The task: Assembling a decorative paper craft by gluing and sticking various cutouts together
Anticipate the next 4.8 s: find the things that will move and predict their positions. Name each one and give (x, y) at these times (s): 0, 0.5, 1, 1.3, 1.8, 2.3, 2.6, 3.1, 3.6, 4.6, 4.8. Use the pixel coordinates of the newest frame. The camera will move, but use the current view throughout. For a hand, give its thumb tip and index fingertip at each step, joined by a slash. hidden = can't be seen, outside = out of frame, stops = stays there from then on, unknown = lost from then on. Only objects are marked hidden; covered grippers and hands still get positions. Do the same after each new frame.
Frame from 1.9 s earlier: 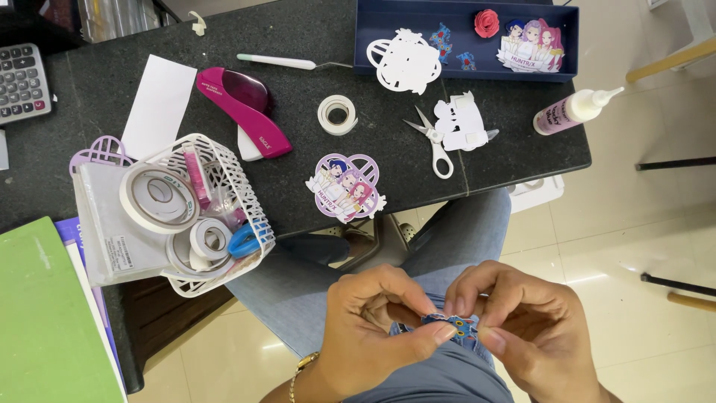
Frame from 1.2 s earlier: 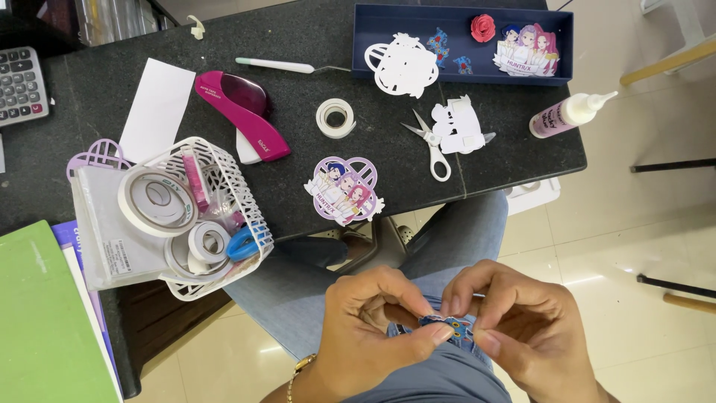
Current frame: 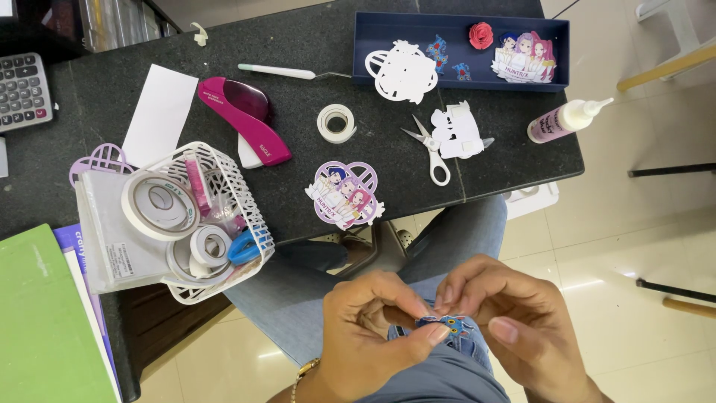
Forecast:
small blue cat cutout: (449, 327) (442, 316) (446, 290) (449, 267) (459, 263) (458, 270) (458, 278) (457, 277) (452, 278) (434, 262) (428, 255)
left hand: (443, 331)/(422, 312) (445, 326)/(425, 310) (450, 308)/(430, 279) (452, 270)/(446, 264) (454, 264)/(451, 261) (451, 276)/(449, 271) (449, 283)/(444, 276) (451, 290)/(440, 286) (449, 287)/(442, 283) (430, 270)/(423, 269) (395, 248)/(393, 232)
right hand: (492, 323)/(463, 315) (460, 319)/(459, 315) (458, 293)/(459, 289) (461, 271)/(456, 266) (465, 268)/(463, 264) (461, 284)/(462, 267) (468, 282)/(462, 265) (482, 265)/(459, 269) (456, 273)/(457, 277) (448, 264)/(445, 261) (444, 252)/(442, 249)

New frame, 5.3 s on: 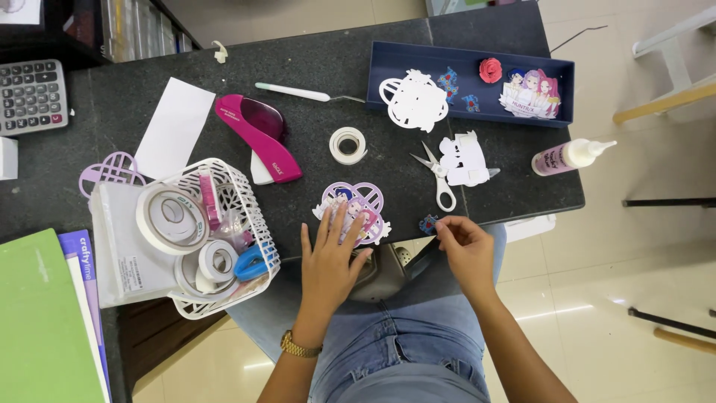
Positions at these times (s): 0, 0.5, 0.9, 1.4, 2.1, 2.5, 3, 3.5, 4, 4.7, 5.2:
small blue cat cutout: (428, 224) (382, 177) (354, 142) (350, 140) (350, 137) (352, 138) (350, 140) (355, 148) stops
left hand: (372, 249)/(364, 213) (358, 243)/(331, 213) (365, 254)/(330, 216) (365, 256)/(330, 215) (366, 253)/(333, 212) stops
right hand: (438, 225)/(438, 224) (391, 176)/(391, 174) (368, 140)/(364, 141) (361, 134)/(359, 138) (383, 151)/(380, 147) (366, 130)/(362, 134) (362, 132)/(361, 139) (366, 141)/(365, 147) (371, 144)/(371, 142) (369, 158)/(354, 139) (492, 99)/(489, 86)

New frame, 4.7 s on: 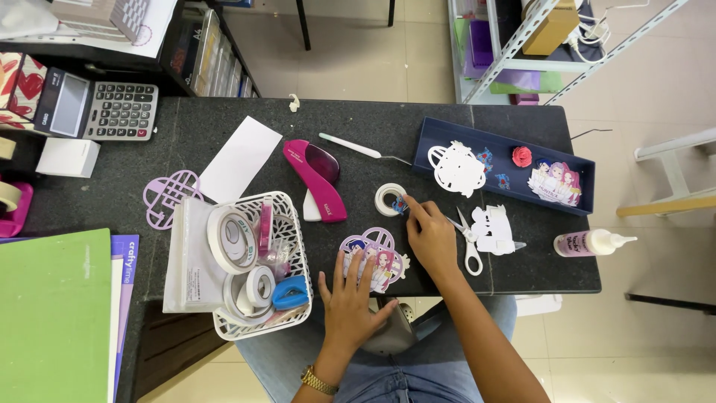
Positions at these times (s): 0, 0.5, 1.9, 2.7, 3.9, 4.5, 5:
small blue cat cutout: (502, 180) (502, 180) (540, 233) (555, 269) (480, 312) (521, 356) (544, 321)
left hand: (397, 300)/(374, 257) (396, 299)/(373, 254) (498, 174)/(508, 177) (497, 177)/(505, 187) (428, 298)/(431, 297) (437, 258)/(443, 258) (433, 261)/(433, 255)
right hand: (414, 214)/(404, 195) (528, 182)/(527, 171) (544, 237)/(552, 234) (564, 271)/(571, 270) (477, 321)/(490, 310) (517, 366)/(532, 355) (537, 328)/(550, 322)

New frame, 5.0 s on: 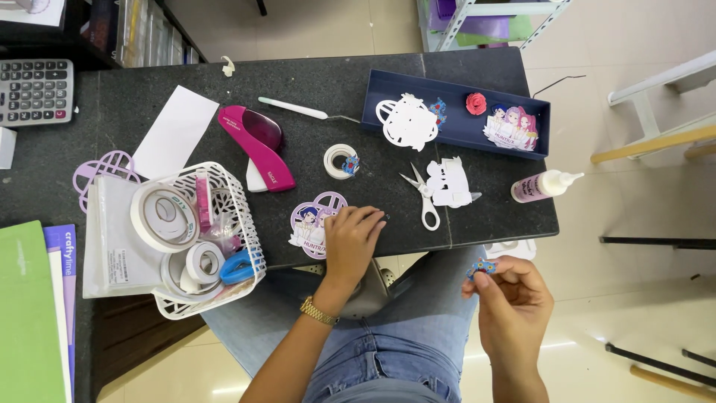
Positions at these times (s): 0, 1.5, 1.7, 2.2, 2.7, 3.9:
small blue cat cutout: (482, 269) (355, 257) (350, 257) (395, 187) hidden (453, 127)
white-handled scissors: (424, 193) (406, 171) (408, 173) (410, 184) (411, 191) (411, 191)
white figure-shaped paper cutout: (449, 182) (439, 167) (445, 169) (445, 185) stops
left hand: (382, 222)/(383, 215) (350, 266)/(348, 259) (345, 263)/(342, 259) (396, 191)/(392, 182) (459, 112)/(457, 116) (354, 173)/(346, 176)
right hand: (477, 276)/(489, 269) (421, 198)/(426, 190) (419, 199)/(423, 195) (419, 213)/(423, 212) (425, 213)/(425, 208) (423, 220)/(424, 215)

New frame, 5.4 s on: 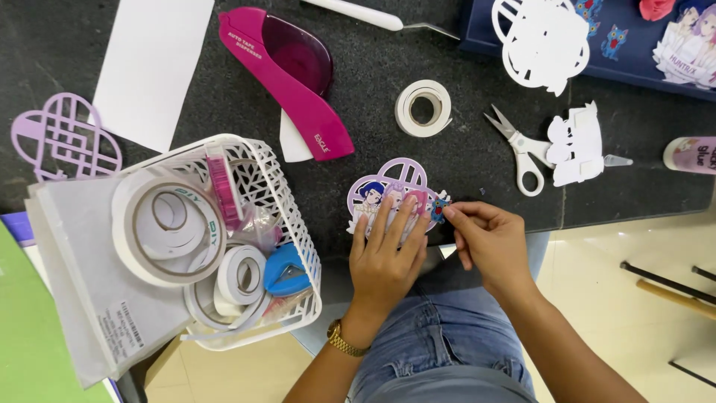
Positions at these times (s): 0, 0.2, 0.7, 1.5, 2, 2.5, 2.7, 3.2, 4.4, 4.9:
small blue cat cutout: (440, 208) (440, 207) (440, 203) (442, 202) (446, 200) (444, 200) (445, 201) (450, 203) (474, 223) (474, 223)
purple lattice topper with cartoon girls: (393, 199) (393, 199) (393, 199) (393, 199) (393, 199) (393, 199) (393, 199) (393, 199) (393, 221) (461, 303)
glue bottle with pink label: (694, 154) (694, 154) (694, 154) (694, 154) (694, 154) (694, 154) (694, 154) (694, 154) outside outside
left hand: (425, 235)/(430, 211) (424, 237)/(435, 212) (424, 238)/(438, 211) (427, 237)/(438, 210) (427, 236)/(439, 210) (425, 235)/(439, 212) (425, 234)/(437, 211) (429, 236)/(440, 211) (408, 240)/(398, 230) (481, 343)/(457, 289)
right hand: (446, 209)/(445, 207) (447, 210)/(446, 209) (453, 225)/(454, 220) (454, 223)/(446, 210) (447, 208)/(456, 188) (443, 207)/(454, 194) (443, 208)/(455, 196) (444, 216)/(462, 195) outside outside

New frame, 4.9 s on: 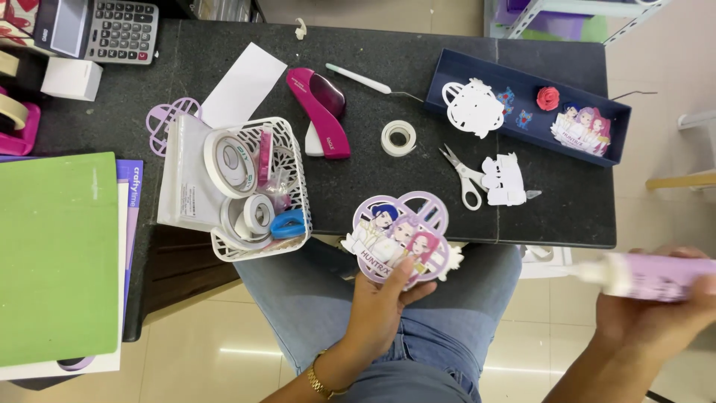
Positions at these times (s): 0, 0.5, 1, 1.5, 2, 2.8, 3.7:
purple lattice topper with cartoon girls: (401, 238) (418, 270) (437, 305) (435, 310) (433, 313) (432, 318) (426, 314)
glue bottle with pink label: (647, 276) (660, 374) outside outside outside outside outside
left hand: (409, 262)/(402, 236) (426, 308)/(438, 270) (437, 349)/(451, 339) (435, 356)/(428, 366) (432, 358)/(431, 362) (431, 360)/(429, 362) (431, 354)/(434, 350)
right hand: (688, 267)/(677, 258) (625, 342)/(649, 371) (616, 402)/(594, 398) (597, 394)/outside outside outside outside/(575, 401)

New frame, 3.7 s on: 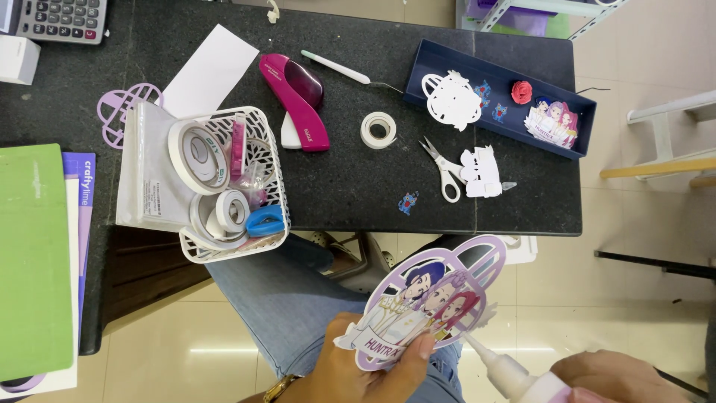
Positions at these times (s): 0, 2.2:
purple lattice topper with cartoon girls: (423, 302) (369, 207)
glue bottle with pink label: (535, 385) outside
left hand: (431, 342)/(433, 338) (375, 226)/(383, 223)
right hand: (565, 392)/(553, 377) outside

